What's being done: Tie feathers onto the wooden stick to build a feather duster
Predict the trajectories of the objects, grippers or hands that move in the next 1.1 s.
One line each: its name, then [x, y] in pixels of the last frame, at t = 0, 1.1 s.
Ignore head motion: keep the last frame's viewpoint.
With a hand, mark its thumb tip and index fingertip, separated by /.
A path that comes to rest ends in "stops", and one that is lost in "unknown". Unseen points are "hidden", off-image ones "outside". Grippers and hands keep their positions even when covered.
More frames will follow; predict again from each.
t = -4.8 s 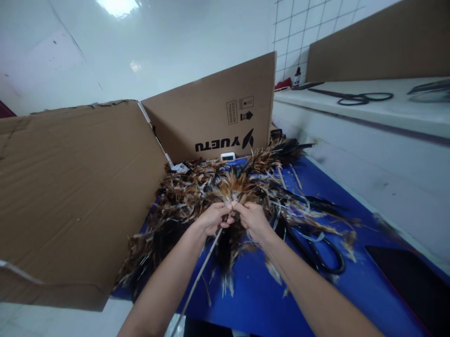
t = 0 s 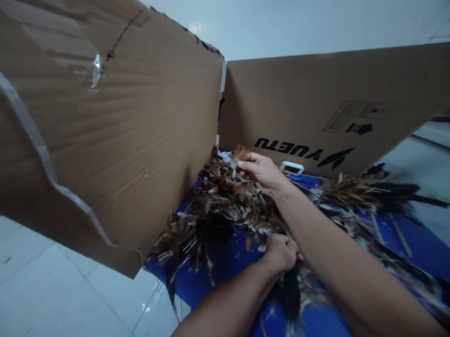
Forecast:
wooden stick with tied feathers: [290, 243] [302, 238]
small brown feather tuft: [240, 155] [315, 230]
left hand: [296, 243]/[305, 254] [304, 238]/[302, 252]
right hand: [237, 165]/[242, 164] [311, 240]/[316, 237]

